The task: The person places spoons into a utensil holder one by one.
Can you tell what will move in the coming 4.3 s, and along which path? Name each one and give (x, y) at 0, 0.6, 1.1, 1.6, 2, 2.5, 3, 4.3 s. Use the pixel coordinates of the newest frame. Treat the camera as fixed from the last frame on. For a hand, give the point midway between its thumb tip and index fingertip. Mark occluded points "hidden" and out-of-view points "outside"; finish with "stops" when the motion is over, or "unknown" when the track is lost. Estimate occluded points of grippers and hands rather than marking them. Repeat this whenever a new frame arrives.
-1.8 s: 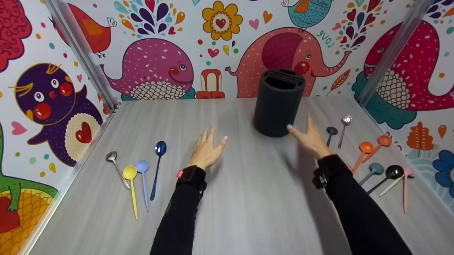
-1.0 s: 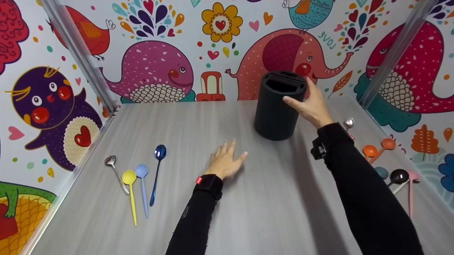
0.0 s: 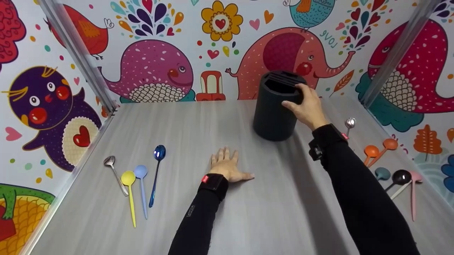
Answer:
dark cylindrical utensil holder: (278, 106) (272, 113) (269, 126) (265, 132) (265, 132) (261, 136) (254, 146) (252, 150)
left hand: (244, 165) (248, 131) (243, 110) (241, 106) (245, 109) (239, 115) (232, 126) (227, 130)
right hand: (291, 97) (286, 103) (288, 113) (293, 110) (292, 112) (288, 115) (280, 124) (276, 128)

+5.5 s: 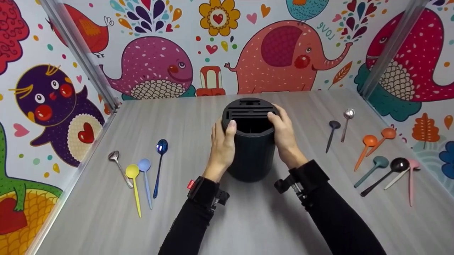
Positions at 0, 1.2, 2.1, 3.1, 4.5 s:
shiny dark blue metal spoon: (160, 164) (160, 164) (165, 152) (176, 152) (178, 142)
left hand: (229, 122) (161, 157) (165, 165) (174, 167) (177, 153)

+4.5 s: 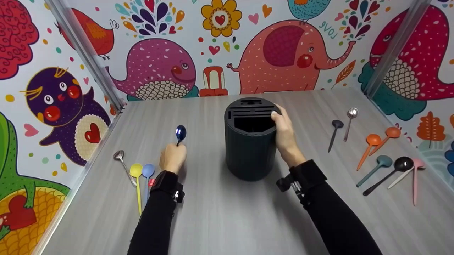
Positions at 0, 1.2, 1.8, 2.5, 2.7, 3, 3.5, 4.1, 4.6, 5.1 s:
shiny dark blue metal spoon: (179, 140) (195, 117) (203, 111) (206, 95) (207, 89) (212, 81) (211, 65) (228, 65) (236, 78) (240, 83)
left hand: (180, 152) (198, 127) (207, 122) (211, 106) (212, 99) (217, 93) (217, 78) (236, 78) (243, 91) (245, 97)

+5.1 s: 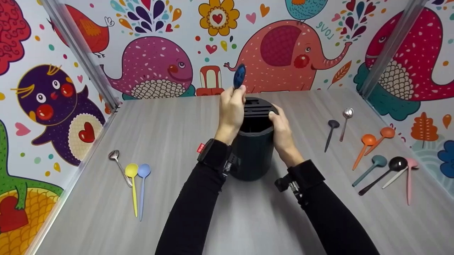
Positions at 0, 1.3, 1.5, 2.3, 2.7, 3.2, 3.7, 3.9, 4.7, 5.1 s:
shiny dark blue metal spoon: (238, 83) (254, 119) (257, 125) stops
left hand: (243, 97) (238, 77) (236, 76) (235, 76) (227, 76) (207, 82) (171, 86) (157, 92) (131, 123) (118, 140)

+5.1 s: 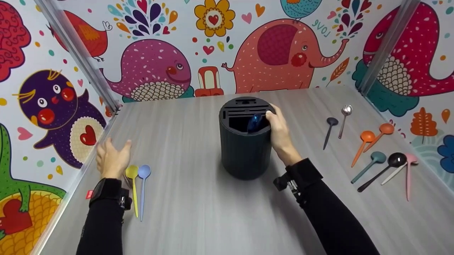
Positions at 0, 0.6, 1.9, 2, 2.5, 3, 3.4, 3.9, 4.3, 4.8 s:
silver metal spoon: (111, 166) (111, 166) (112, 159) (114, 159) (114, 164) (117, 163) (121, 158) (132, 145) (139, 134) (156, 120)
left hand: (118, 142) (121, 159) (122, 176) (122, 176) (122, 177) (123, 175) (125, 169) (135, 156) (144, 142) (161, 131)

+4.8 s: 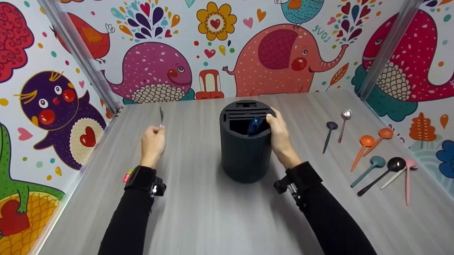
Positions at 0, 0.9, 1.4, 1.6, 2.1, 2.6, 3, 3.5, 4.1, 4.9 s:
silver metal spoon: (162, 121) (180, 104) (193, 96) (197, 92) (202, 78) (208, 66) (219, 66) (229, 68) (233, 75) (246, 125)
left hand: (162, 133) (183, 118) (198, 111) (202, 106) (209, 93) (215, 82) (226, 82) (237, 85) (241, 89) (248, 83)

